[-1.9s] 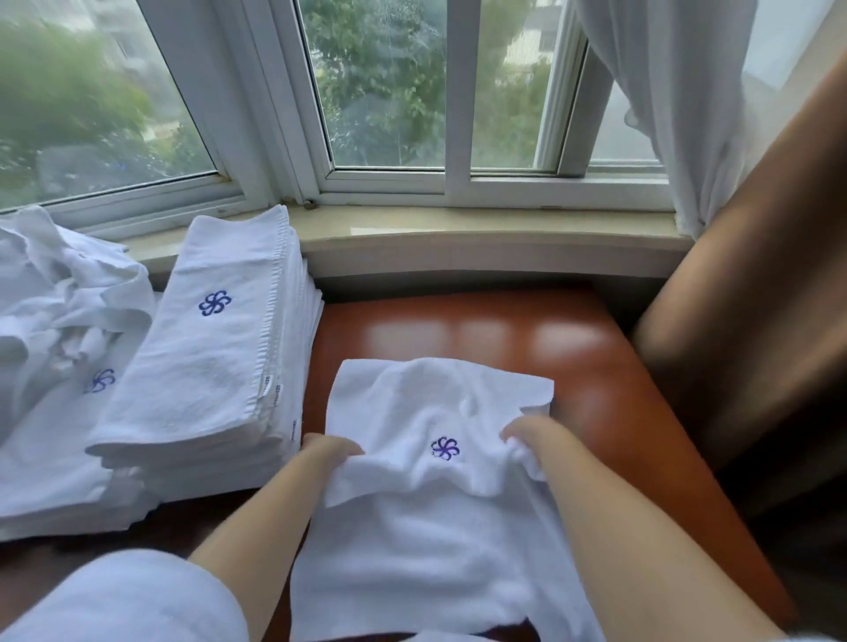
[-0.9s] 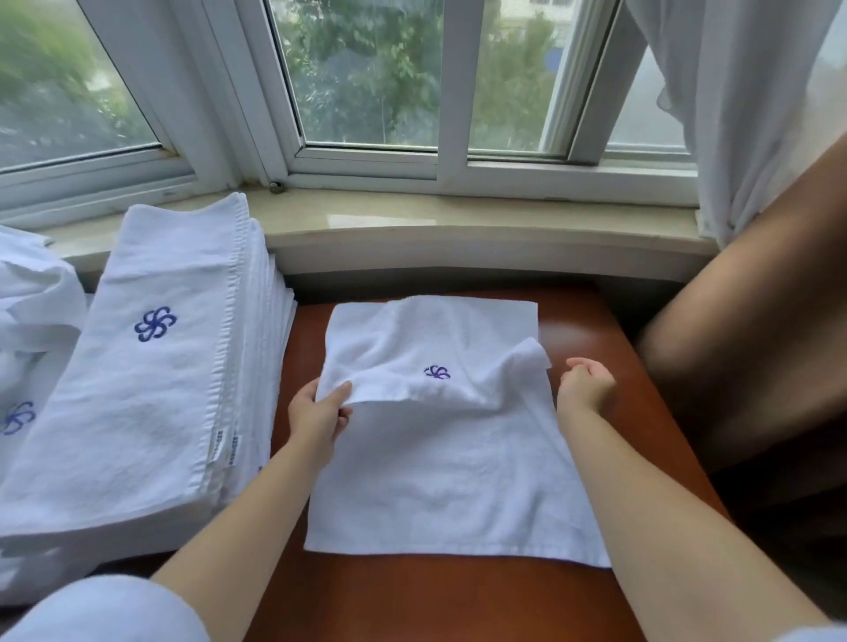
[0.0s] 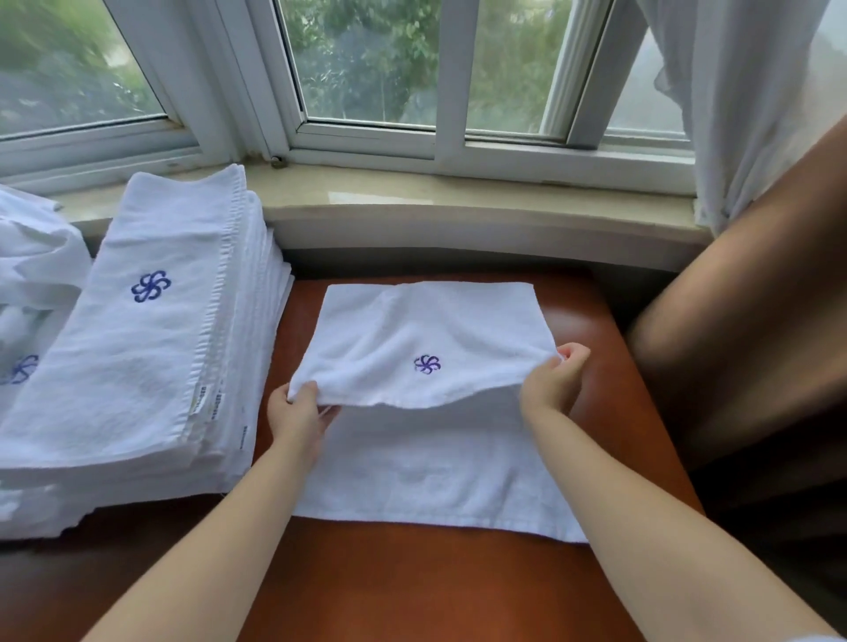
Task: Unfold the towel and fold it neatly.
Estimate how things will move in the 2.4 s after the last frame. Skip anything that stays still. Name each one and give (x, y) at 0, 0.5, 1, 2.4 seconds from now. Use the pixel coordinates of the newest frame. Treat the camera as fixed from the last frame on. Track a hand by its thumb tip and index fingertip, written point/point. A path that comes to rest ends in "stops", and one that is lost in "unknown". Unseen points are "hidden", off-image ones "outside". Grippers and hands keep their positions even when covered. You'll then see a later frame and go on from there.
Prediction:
white towel with purple flower: (430, 397) (432, 415) (432, 418) (443, 440)
left hand: (311, 383)/(307, 378) (299, 483)/(305, 489) (311, 486)/(309, 496) (308, 503)/(300, 496)
right hand: (561, 364)/(559, 353) (557, 484)/(565, 491) (554, 511)/(565, 501) (534, 570)/(522, 533)

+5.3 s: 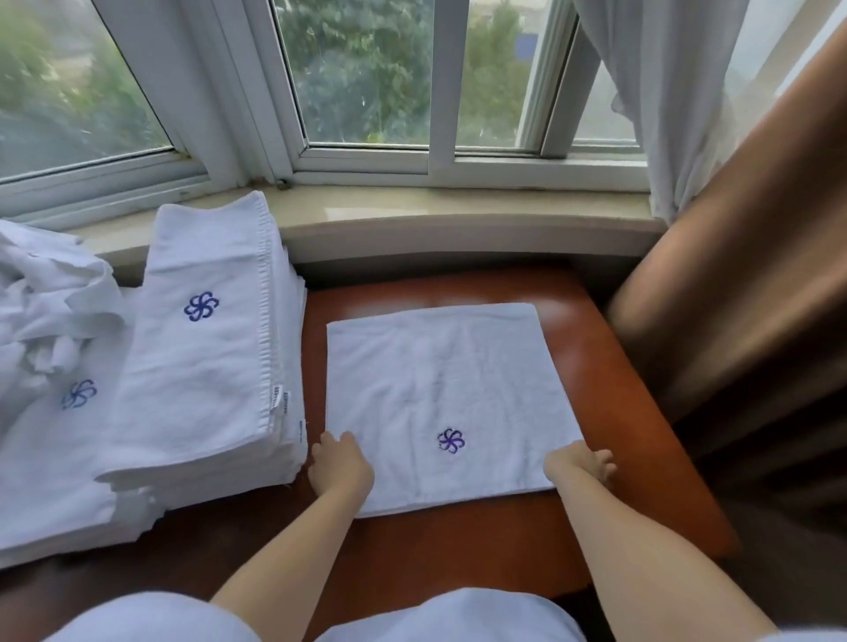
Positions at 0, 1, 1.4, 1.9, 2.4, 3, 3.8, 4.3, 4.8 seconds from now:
white towel with purple flower: (447, 401) (448, 403) (443, 409) (446, 406) (444, 281) (452, 403) (445, 384) (446, 392) (444, 407)
left hand: (347, 461)/(347, 446) (375, 439)/(367, 433) (357, 394)/(349, 401) (357, 381)/(357, 395) (324, 280)/(315, 295) (361, 397)/(341, 410) (332, 382)/(329, 393) (358, 408)/(339, 415) (362, 375)/(372, 384)
right hand: (560, 461)/(575, 455) (509, 399)/(505, 394) (542, 384)/(555, 382) (536, 354)/(537, 365) (581, 268)/(584, 284) (552, 386)/(562, 382) (559, 362)/(561, 366) unknown

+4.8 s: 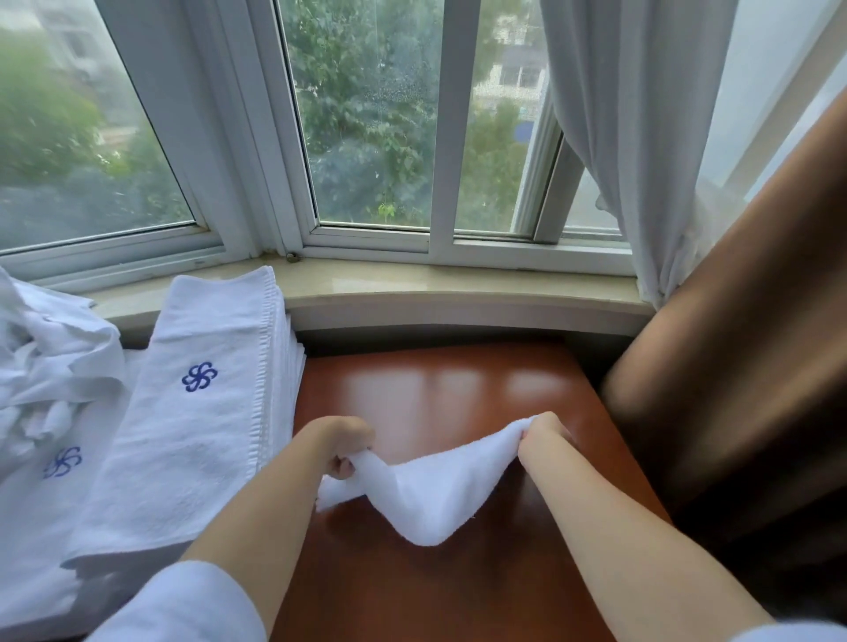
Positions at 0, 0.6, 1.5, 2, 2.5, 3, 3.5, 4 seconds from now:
white towel with purple flower: (434, 490) (416, 444) (419, 479) (415, 469) (398, 442) (258, 350) (80, 362) outside
left hand: (351, 454)/(361, 463) (347, 461)/(316, 473) (389, 436)/(362, 431) (391, 410)/(390, 419) (383, 367)/(384, 373) (200, 247)/(241, 267) outside outside
right hand: (533, 427)/(516, 431) (468, 410)/(487, 404) (459, 428)/(463, 423) (446, 396)/(441, 395) (433, 359)/(428, 360) (309, 226)/(305, 247) (123, 218)/(124, 217) (16, 378)/outside

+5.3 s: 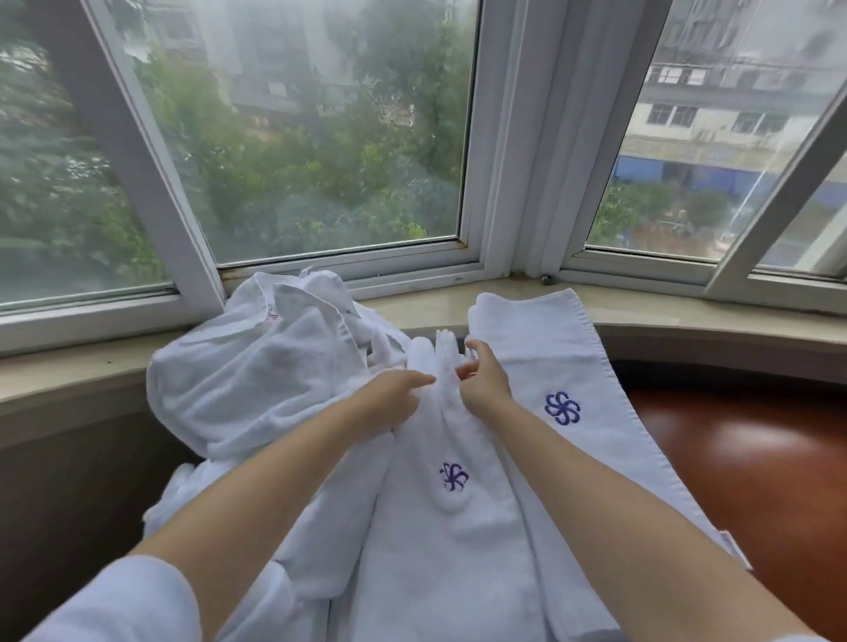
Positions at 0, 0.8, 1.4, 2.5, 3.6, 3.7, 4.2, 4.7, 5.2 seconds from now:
white towel with purple flower: (447, 510) (446, 507) (445, 503) (426, 496) (433, 516) stops
white towel with red flower: (258, 364) (258, 364) (258, 364) (258, 364) (258, 364) (258, 364) (258, 364) (258, 364) (241, 370)
pile of crumpled white towels: (318, 510) (313, 490) (316, 467) (307, 477) (260, 524) stops
left hand: (407, 395)/(436, 390) (374, 382)/(375, 380) (414, 448)/(423, 415) (352, 368)/(347, 373) (387, 406)/(389, 379) (400, 421)/(399, 392) (413, 542)/(409, 496) (368, 555)/(391, 527) (277, 441)/(258, 412)
right hand: (466, 377)/(462, 345) (431, 398)/(441, 389) (468, 394)/(465, 398) (407, 381)/(403, 384) (422, 427)/(441, 398) (426, 437)/(442, 406) (424, 529)/(437, 480) (438, 542)/(442, 495) (374, 461)/(373, 457)

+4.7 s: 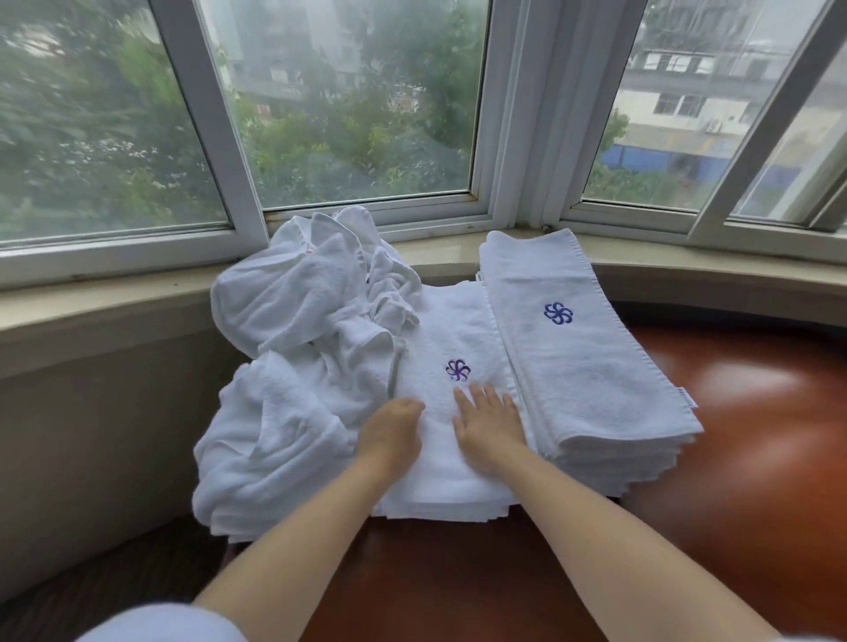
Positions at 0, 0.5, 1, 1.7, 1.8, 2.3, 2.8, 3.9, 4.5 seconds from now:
white towel with red flower: (291, 285) (293, 285) (316, 269) (387, 220) (404, 207) (605, 203) (739, 319) (747, 477) (766, 523)
left hand: (402, 415)/(418, 401) (327, 331)/(310, 313) (307, 253)/(315, 263) (317, 224)/(330, 217) (340, 204)/(345, 187) (634, 120)/(633, 130) (791, 264)/(790, 285) (676, 472)/(640, 474) (737, 495)/(680, 486)
right hand: (456, 411)/(459, 382) (406, 346)/(403, 348) (332, 306)/(362, 244) (466, 209)/(437, 202) (488, 208)/(462, 205) (677, 192)/(647, 193) outside/(843, 241) outside outside

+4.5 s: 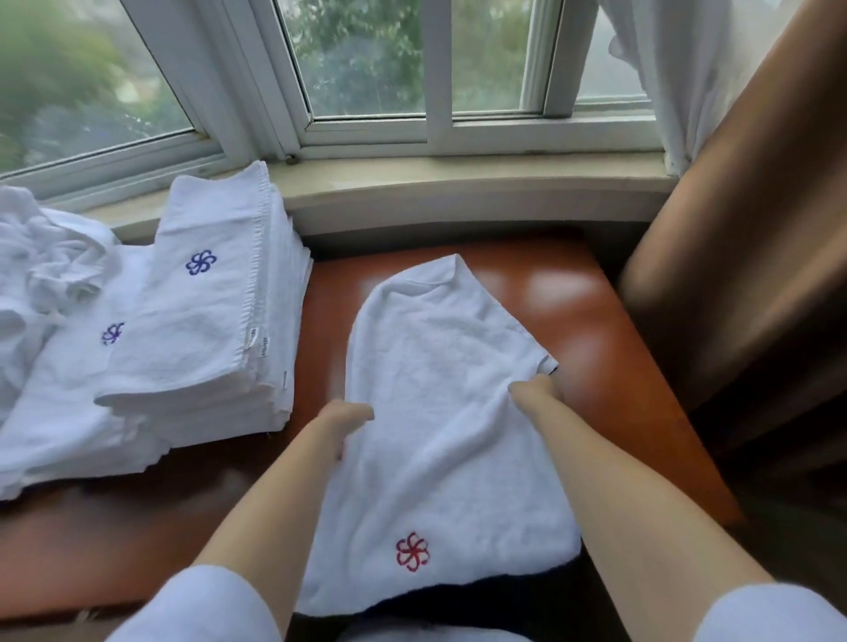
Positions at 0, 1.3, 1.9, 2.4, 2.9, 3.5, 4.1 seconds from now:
white towel with red flower: (443, 430) (431, 312) (417, 336) (427, 348) (429, 360) (431, 390) (428, 387)
left hand: (369, 415)/(343, 412) (349, 345)/(329, 336) (296, 323)/(303, 322) (359, 389)/(353, 395) (308, 428)/(309, 440) (341, 386)/(311, 394) (326, 310)/(317, 316)
right hand: (514, 392)/(528, 385) (541, 284)/(548, 286) (552, 316)/(556, 325) (527, 378)/(533, 375) (580, 365)/(590, 367) (529, 368)/(548, 357) (492, 279)/(500, 278)

